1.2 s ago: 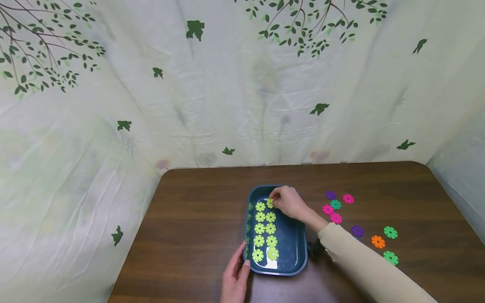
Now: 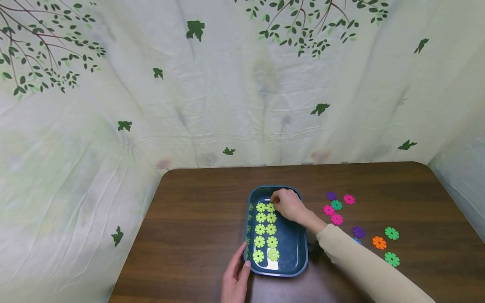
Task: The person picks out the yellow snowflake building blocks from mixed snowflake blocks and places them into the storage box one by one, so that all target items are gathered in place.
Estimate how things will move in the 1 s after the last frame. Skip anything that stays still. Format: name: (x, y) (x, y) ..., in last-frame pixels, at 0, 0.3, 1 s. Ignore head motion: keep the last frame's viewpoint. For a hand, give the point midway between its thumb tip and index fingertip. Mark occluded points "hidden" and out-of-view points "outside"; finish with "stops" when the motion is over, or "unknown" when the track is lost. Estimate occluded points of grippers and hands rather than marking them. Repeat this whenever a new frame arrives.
right hand: (265, 201) (262, 201) (275, 208)

